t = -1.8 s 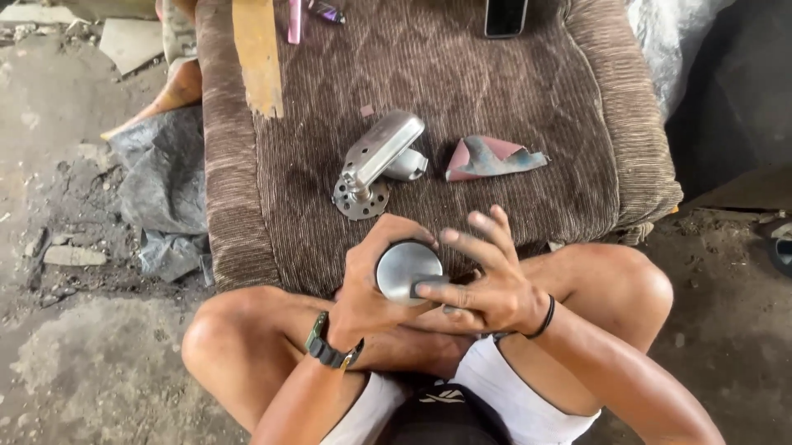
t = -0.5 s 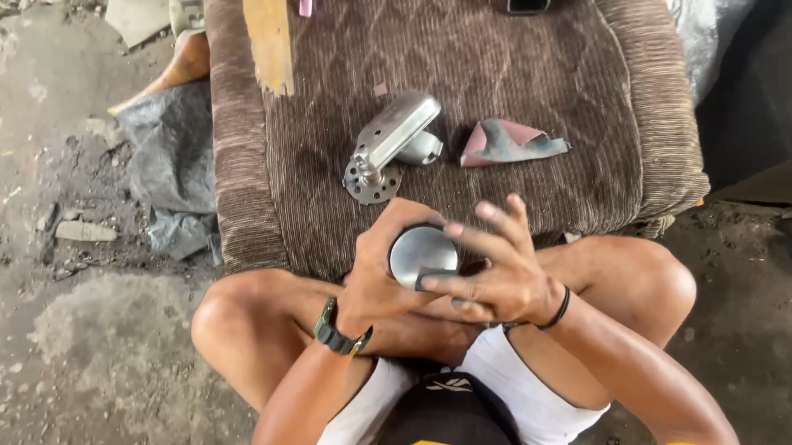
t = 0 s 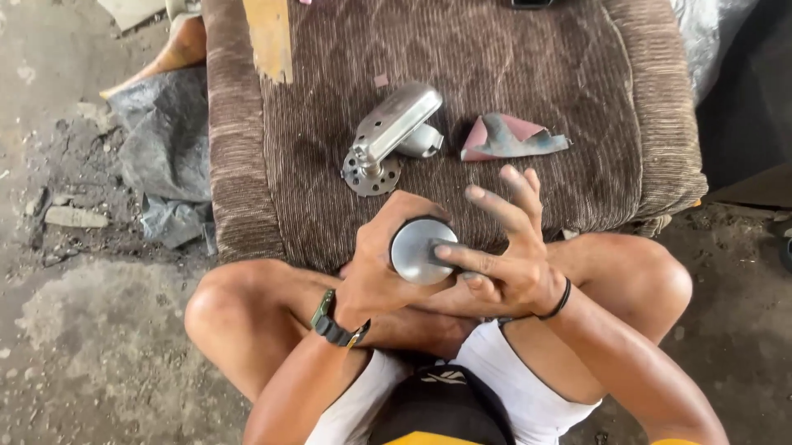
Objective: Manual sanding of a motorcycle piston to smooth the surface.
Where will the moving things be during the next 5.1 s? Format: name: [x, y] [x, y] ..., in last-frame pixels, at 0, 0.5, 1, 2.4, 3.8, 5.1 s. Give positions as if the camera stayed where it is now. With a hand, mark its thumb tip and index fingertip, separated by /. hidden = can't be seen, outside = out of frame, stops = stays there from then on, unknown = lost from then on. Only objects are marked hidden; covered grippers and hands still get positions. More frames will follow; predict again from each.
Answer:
small dark sandpaper scrap: [441, 252] [442, 267] [437, 273] [443, 266] [440, 267] [432, 275]
right hand: [469, 283]/[436, 255] [455, 299]/[433, 273] [459, 306]/[428, 287] [474, 298]/[435, 272] [455, 295]/[431, 271] [451, 306]/[421, 284]

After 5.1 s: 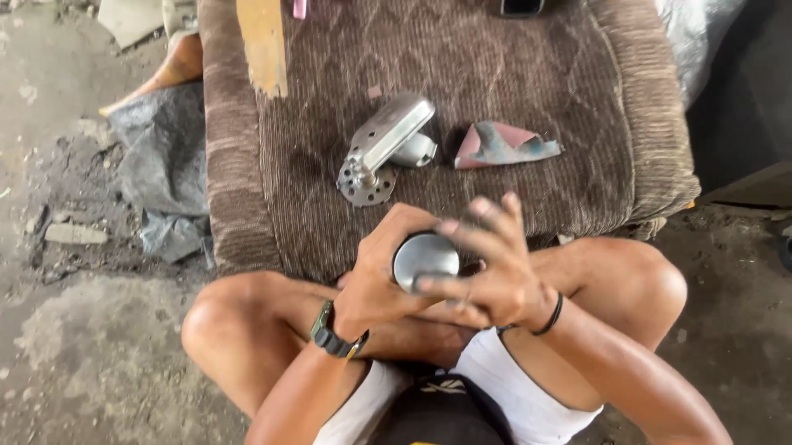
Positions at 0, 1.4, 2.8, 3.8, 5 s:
round silver metal piston: [426, 263] [433, 254] [413, 239] [415, 240] [425, 246]
small dark sandpaper scrap: [427, 283] [445, 229] [432, 231] [423, 255] [438, 242]
left hand: [459, 276]/[442, 230] [458, 267]/[443, 220] [442, 237]/[423, 209] [439, 241]/[422, 204] [444, 235]/[434, 213]
right hand: [447, 313]/[417, 292] [462, 252]/[441, 225] [425, 293]/[428, 233] [425, 323]/[413, 271] [431, 248]/[436, 237]

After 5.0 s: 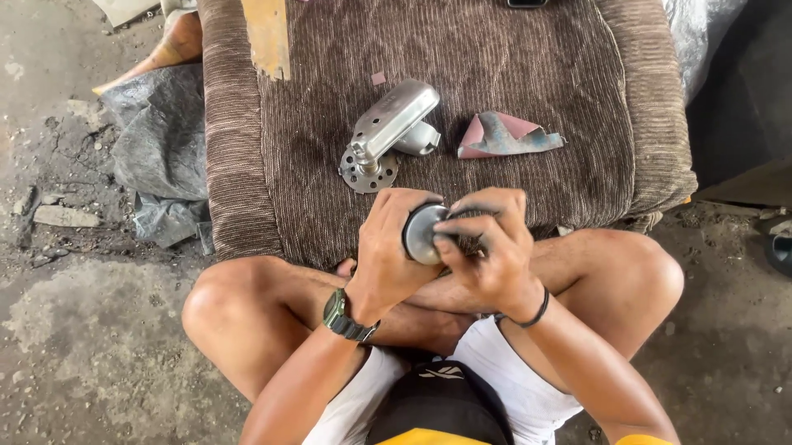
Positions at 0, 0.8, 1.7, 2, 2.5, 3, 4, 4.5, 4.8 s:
round silver metal piston: [429, 235] [438, 238] [442, 247] [439, 248] [441, 248] [440, 248] [433, 249] stops
small dark sandpaper scrap: [443, 231] [447, 238] [447, 244] [436, 249] [437, 253] [437, 262] [446, 263] stops
left hand: [449, 225]/[439, 202] [450, 230]/[444, 208] [447, 233]/[452, 214] [448, 237]/[450, 217] [452, 237]/[453, 217] [456, 241]/[450, 214] [462, 247]/[447, 219] [458, 251]/[445, 218] [465, 257]/[449, 219]
right hand: [436, 237]/[441, 227] [429, 238]/[459, 238] [431, 241]/[461, 246] [423, 247]/[455, 249] [420, 251]/[450, 252] [422, 260]/[454, 260] [434, 258]/[460, 261] [434, 265]/[459, 263] [435, 266]/[459, 263]

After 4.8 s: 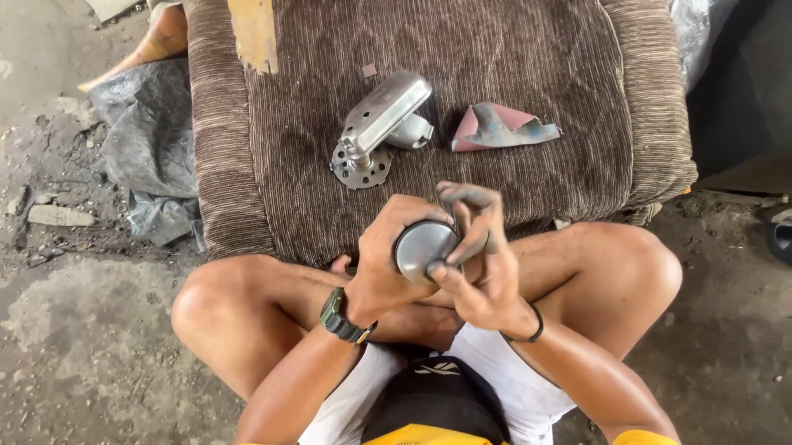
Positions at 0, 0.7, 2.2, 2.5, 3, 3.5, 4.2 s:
round silver metal piston: [426, 252] [421, 254] [440, 252] [439, 254] [440, 254] [441, 259] [435, 260]
left hand: [457, 257]/[442, 218] [459, 256]/[437, 220] [460, 248]/[457, 220] [458, 252]/[454, 222] stops
right hand: [427, 266]/[452, 263] [438, 262]/[464, 263] [425, 263]/[454, 262] [410, 267]/[442, 266] [412, 261]/[443, 261] [421, 258]/[452, 261] [419, 268]/[446, 266]

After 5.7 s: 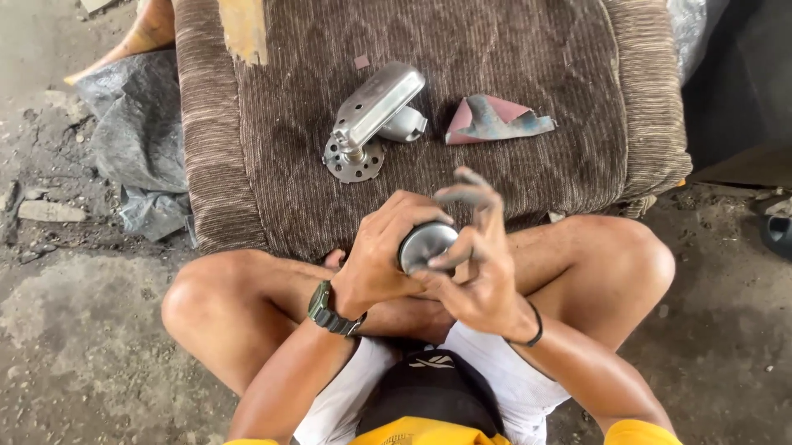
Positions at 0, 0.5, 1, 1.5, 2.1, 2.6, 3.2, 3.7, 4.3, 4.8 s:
round silver metal piston: [428, 250] [426, 248] [417, 247] [416, 248] [419, 250] [421, 253] [419, 255] [423, 265] [430, 267] [433, 269]
small dark sandpaper scrap: [423, 269] [429, 270] [421, 273] [424, 271] [449, 248] [445, 255] [431, 277] [428, 280] [458, 270] [462, 271]
left hand: [453, 251]/[448, 217] [451, 254]/[444, 216] [445, 271]/[436, 214] [451, 273]/[439, 220] [458, 269]/[442, 217] [460, 267]/[445, 220] [454, 279]/[444, 225] [454, 283]/[446, 233] [458, 298]/[436, 227] [476, 286]/[428, 228]
right hand: [406, 266]/[438, 265] [411, 268]/[444, 266] [407, 273]/[439, 267] [410, 270]/[439, 262] [437, 244]/[466, 242] [433, 253]/[459, 249] [417, 277]/[447, 268] [415, 282]/[440, 272] [450, 269]/[469, 270] [465, 267]/[482, 279]

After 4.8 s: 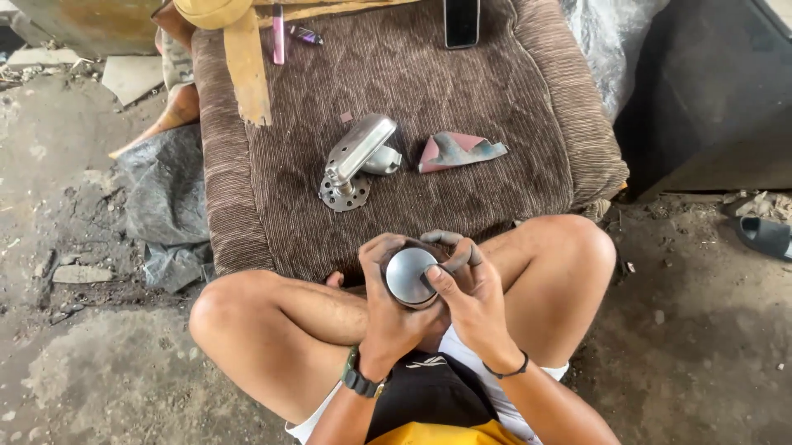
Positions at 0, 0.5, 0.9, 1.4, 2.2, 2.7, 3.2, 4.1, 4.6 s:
round silver metal piston: [412, 276] [415, 304] [415, 328] [422, 348] [424, 349] [437, 358] [440, 369] [442, 377] [443, 381]
small dark sandpaper scrap: [431, 272] [440, 293] [425, 354] [447, 350] [443, 335] [441, 341] [441, 358] [444, 353] [444, 370]
left hand: [444, 287]/[404, 245] [451, 307]/[407, 269] [453, 334]/[424, 295] [461, 351]/[424, 307] [459, 338]/[427, 307] [447, 330]/[444, 316] [461, 352]/[445, 328] [465, 356]/[445, 332] [464, 359]/[450, 339]
right hand: [431, 268]/[446, 277] [430, 294]/[454, 301] [407, 355]/[434, 344] [440, 355]/[454, 349] [433, 340]/[463, 340] [428, 348]/[454, 350] [428, 368]/[461, 365] [435, 363]/[460, 363] [437, 379]/[467, 378]

